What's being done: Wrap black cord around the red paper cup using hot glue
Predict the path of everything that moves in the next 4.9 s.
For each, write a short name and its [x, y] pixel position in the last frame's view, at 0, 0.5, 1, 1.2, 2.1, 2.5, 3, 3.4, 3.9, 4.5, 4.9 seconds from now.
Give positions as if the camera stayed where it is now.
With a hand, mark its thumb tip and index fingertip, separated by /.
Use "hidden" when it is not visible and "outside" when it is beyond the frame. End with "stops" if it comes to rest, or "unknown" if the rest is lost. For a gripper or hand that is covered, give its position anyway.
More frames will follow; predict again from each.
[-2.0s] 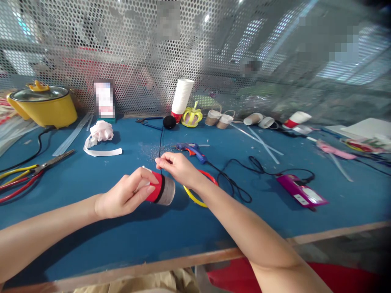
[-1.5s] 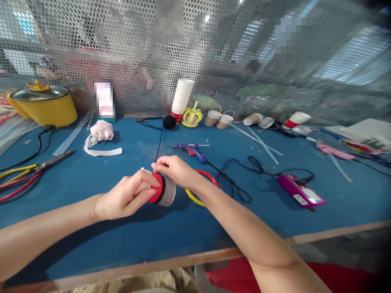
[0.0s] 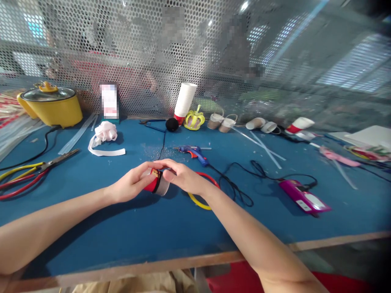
red paper cup: [156, 181] [157, 185] [156, 178] [156, 178] [150, 172] stops
blue hot glue gun: [194, 151] [194, 151] [194, 151] [193, 148] [178, 168] [178, 173] [177, 177] [178, 172] [179, 167] [179, 172] [180, 167]
left hand: [155, 174]/[162, 168] [157, 175]/[161, 172] [154, 172]/[157, 169] [154, 173]/[157, 169] [149, 164]/[152, 162] [149, 163]/[152, 161] [149, 163]/[152, 161] [149, 164]/[152, 162] stops
right hand: [161, 172]/[152, 165] [170, 153]/[148, 165] [198, 154]/[197, 152] [196, 156]/[196, 150] [179, 177]/[181, 180] [180, 179]/[181, 180] [180, 181]/[180, 181] [181, 179]/[181, 180] [181, 175]/[181, 178] [182, 178]/[180, 179] [183, 175]/[183, 179]

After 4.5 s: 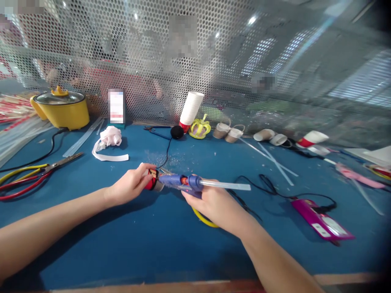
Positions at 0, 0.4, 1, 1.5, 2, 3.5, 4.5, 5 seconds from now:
red paper cup: [153, 180] [154, 180] [153, 180] [153, 180] [152, 179] [155, 184] [157, 193] [157, 193]
blue hot glue gun: [183, 183] [184, 178] [184, 175] [184, 179] [181, 185] [198, 159] stops
left hand: [152, 174]/[155, 168] [151, 175]/[155, 169] [150, 179]/[156, 168] [150, 178]/[155, 167] [151, 174]/[155, 165] [151, 180]/[157, 162] [151, 190]/[158, 164] [151, 191]/[158, 163]
right hand: [185, 190]/[183, 190] [186, 186]/[186, 191] [186, 184]/[187, 192] [184, 187]/[183, 191] [184, 194]/[183, 195] [160, 160]/[160, 164] [161, 165]/[161, 173] [156, 169]/[161, 177]

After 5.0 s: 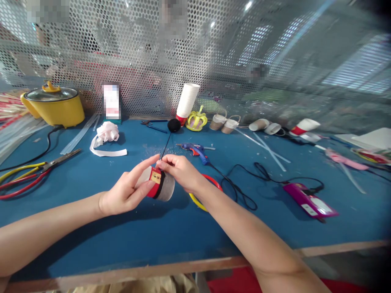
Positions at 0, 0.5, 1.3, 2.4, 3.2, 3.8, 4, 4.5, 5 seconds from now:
red paper cup: [158, 184] [158, 184] [152, 177] [151, 176] [150, 173] stops
black cord: [162, 156] [161, 157] [153, 151] stops
blue hot glue gun: [196, 150] [196, 150] [196, 150] [195, 148] [191, 159] [180, 167] [180, 168] [178, 171] [179, 171]
left hand: [151, 183]/[157, 155] [151, 183]/[159, 155] [154, 171]/[159, 157] [149, 169]/[153, 167] [149, 169]/[151, 165] [146, 163]/[150, 164] stops
right hand: [155, 161]/[160, 170] [154, 163]/[160, 171] [155, 176]/[152, 164] [192, 145]/[193, 147] [186, 167]/[187, 167] [177, 177]/[181, 183] [177, 178]/[182, 184] stops

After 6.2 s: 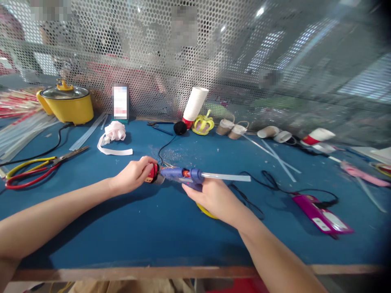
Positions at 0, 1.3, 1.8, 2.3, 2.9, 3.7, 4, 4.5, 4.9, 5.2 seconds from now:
red paper cup: [153, 173] [153, 173] [153, 173] [155, 173] [155, 174] [156, 175] [158, 174] [162, 181] [160, 180] [159, 183]
black cord: [159, 152] [159, 152] [159, 152] [159, 152] [159, 152] [159, 152] [159, 152] [165, 154] [174, 159] [173, 161]
blue hot glue gun: [185, 176] [185, 176] [182, 180] [185, 169] [187, 170] [199, 147] [195, 155] [201, 157] stops
left hand: [152, 165]/[156, 164] [152, 165]/[156, 164] [152, 165]/[156, 164] [153, 169]/[157, 165] [152, 168]/[155, 166] [153, 170]/[157, 167] [153, 174]/[161, 170] [156, 185]/[166, 181] [156, 173]/[161, 165] [157, 171]/[160, 166]
right hand: [185, 185]/[187, 190] [186, 185]/[188, 191] [185, 186]/[185, 190] [185, 178]/[189, 186] [186, 180]/[188, 187] [197, 152]/[200, 160] [194, 155]/[200, 161] [159, 156]/[150, 165] [170, 151]/[169, 157] [171, 151]/[172, 157]

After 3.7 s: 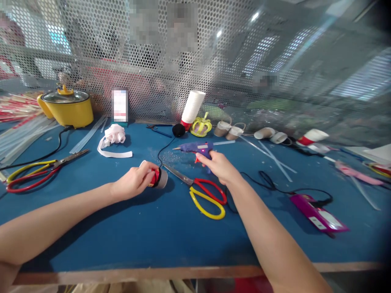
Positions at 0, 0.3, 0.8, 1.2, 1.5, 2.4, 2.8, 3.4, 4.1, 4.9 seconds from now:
red paper cup: [156, 177] [158, 176] [162, 183] [159, 182] [159, 185] [163, 191] [162, 189] [162, 189] [158, 171] [156, 183]
black cord: [159, 155] [159, 155] [165, 156] [172, 161] [172, 163] [168, 161] [167, 161] [165, 162] [165, 155] [165, 155]
blue hot glue gun: [197, 149] [194, 157] [199, 159] stops
left hand: [152, 172]/[156, 169] [153, 176]/[160, 171] [156, 187]/[166, 182] [155, 175]/[160, 167] [157, 173]/[160, 168] [157, 185]/[163, 179] [156, 186]/[163, 178] [155, 185]/[163, 178] [155, 170]/[158, 152] [156, 170]/[155, 175]
right hand: [195, 154]/[199, 161] [192, 157]/[198, 163] [159, 158]/[150, 167] [169, 154]/[168, 159] [170, 153]/[171, 159] [162, 162]/[163, 170] [159, 166]/[164, 175] [157, 168]/[164, 176] [163, 173]/[157, 161] [189, 151]/[187, 152]

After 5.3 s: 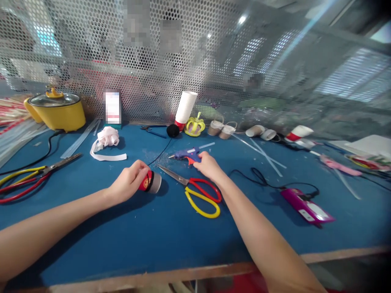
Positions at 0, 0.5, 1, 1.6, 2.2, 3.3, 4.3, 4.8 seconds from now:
blue hot glue gun: [190, 155] [183, 172] [174, 183] [173, 187] [172, 188] [174, 182] [175, 176] [174, 184]
right hand: [193, 164]/[193, 157] [178, 182]/[182, 188] [175, 189]/[178, 194] [176, 191]/[178, 197] [176, 192]/[177, 198] [176, 186]/[180, 193] [176, 182]/[179, 187] [177, 187]/[181, 194]

